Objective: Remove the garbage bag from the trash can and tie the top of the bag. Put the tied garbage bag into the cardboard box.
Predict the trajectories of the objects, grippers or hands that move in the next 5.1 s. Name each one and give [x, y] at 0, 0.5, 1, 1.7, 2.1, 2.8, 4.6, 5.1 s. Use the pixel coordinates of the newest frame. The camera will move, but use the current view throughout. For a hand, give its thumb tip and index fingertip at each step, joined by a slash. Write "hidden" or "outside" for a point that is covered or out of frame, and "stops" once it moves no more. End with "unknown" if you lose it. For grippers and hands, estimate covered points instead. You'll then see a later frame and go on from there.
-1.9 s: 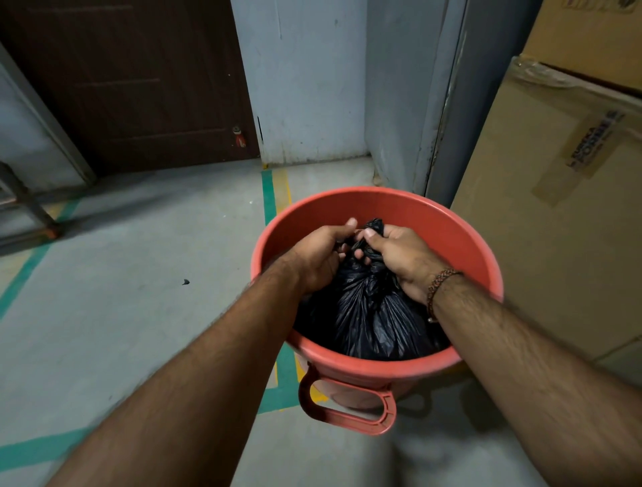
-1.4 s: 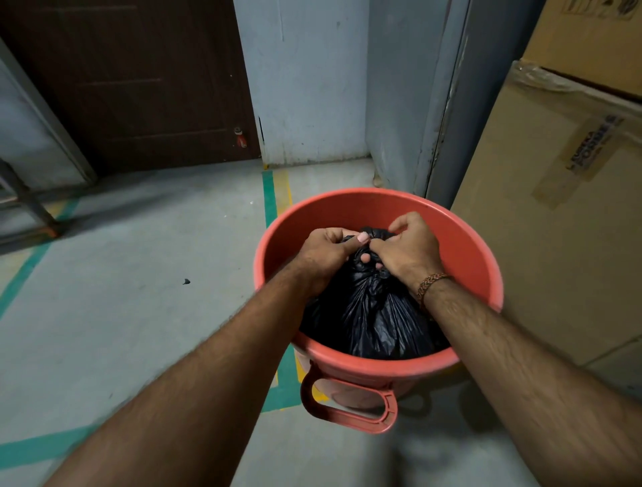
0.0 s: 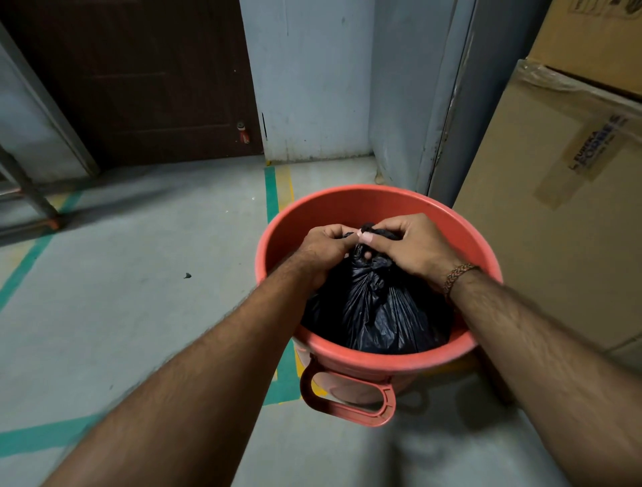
left hand: [364, 238]/[363, 240] [361, 243]/[359, 246] [357, 257]/[356, 254] [356, 243]/[350, 249] [330, 232]/[326, 239] [329, 228]/[321, 239] unknown
right hand: [361, 237]/[362, 241] [363, 234]/[358, 235] [357, 248]/[348, 241] [374, 271]/[379, 268] [406, 293]/[409, 293] [372, 254]/[388, 226] unknown

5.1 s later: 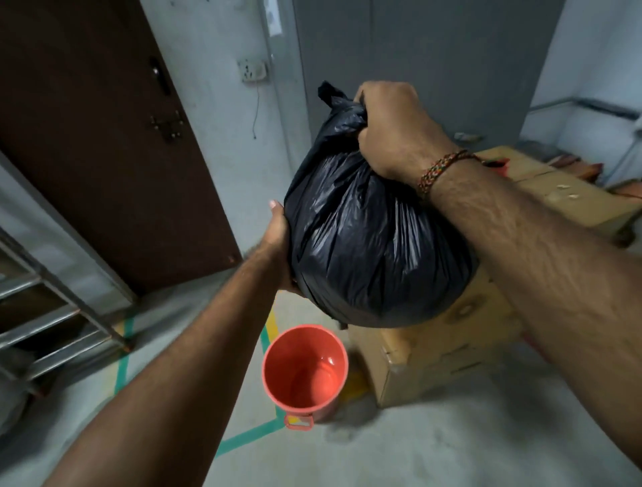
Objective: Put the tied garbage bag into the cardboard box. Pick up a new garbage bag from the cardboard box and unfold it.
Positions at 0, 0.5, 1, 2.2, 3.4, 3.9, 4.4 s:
full black garbage bag: [375, 229] [622, 164] outside outside outside outside outside
right hand: [378, 119]/[362, 112] outside outside outside outside outside outside

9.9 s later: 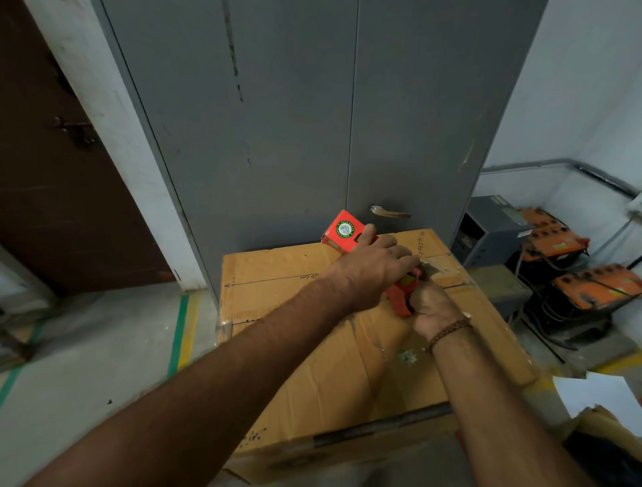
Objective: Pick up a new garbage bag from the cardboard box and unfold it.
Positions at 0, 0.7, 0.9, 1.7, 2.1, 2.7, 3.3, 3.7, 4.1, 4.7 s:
small red carton of garbage bags: [371, 259] [322, 261] [317, 266] [320, 294] stops
new empty black garbage bag: hidden [387, 256] [392, 258] [399, 264] [397, 266] [391, 267] [400, 267] [376, 274] [382, 258] [382, 242]
left hand: [378, 279]/[416, 256] [348, 275]/[348, 233] [344, 282]/[339, 240] [385, 229]/[380, 258] [393, 263]/[379, 243] [375, 234]/[374, 230] [394, 249]/[390, 240] [397, 241]/[397, 262] [385, 251]/[374, 265] [371, 228]/[356, 248]
right hand: [395, 270]/[394, 267] [416, 261]/[406, 257] [433, 265]/[419, 259] [440, 260]/[424, 255] [432, 247]/[419, 245] [396, 266]/[404, 235] [397, 230]/[396, 236] [389, 240]/[392, 233] [412, 238]/[409, 239] [417, 244]/[418, 235]

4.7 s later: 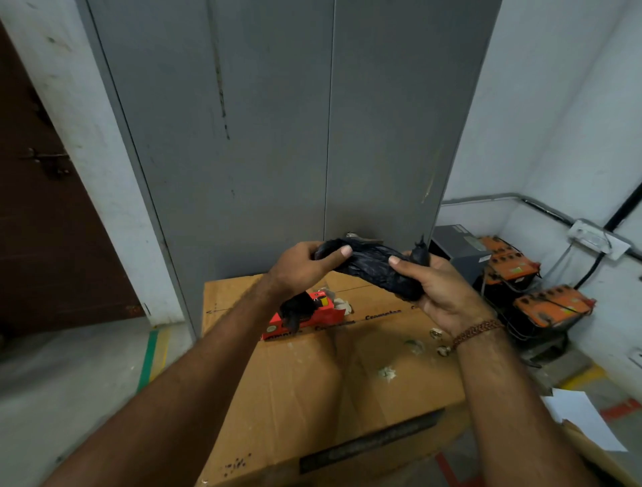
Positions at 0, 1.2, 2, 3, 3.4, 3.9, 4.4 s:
new empty black garbage bag: [359, 262] [352, 262] [369, 243] [362, 242] [339, 240] [317, 244] [277, 246]
left hand: [349, 249]/[336, 269] [381, 252]/[363, 221] [364, 238]/[361, 243] [332, 244]/[327, 251] [309, 240]/[310, 245] [280, 247]/[277, 252] [238, 244]/[230, 257]
right hand: [389, 263]/[390, 256] [390, 242]/[397, 231] [390, 233]/[407, 228] [444, 224]/[435, 225] [398, 231]/[411, 232] [418, 225]/[405, 240] [393, 229]/[382, 241]

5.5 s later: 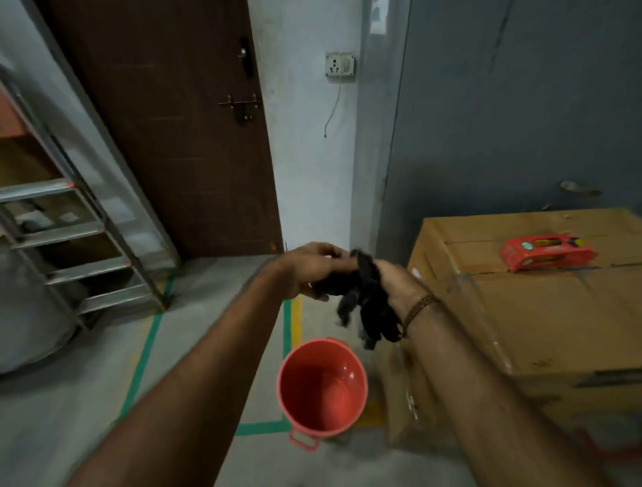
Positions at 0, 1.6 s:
new empty black garbage bag: [366, 294] [299, 298]
left hand: [365, 262]/[354, 264] [287, 264]/[269, 245]
right hand: [356, 255]/[347, 277] [331, 235]/[332, 257]

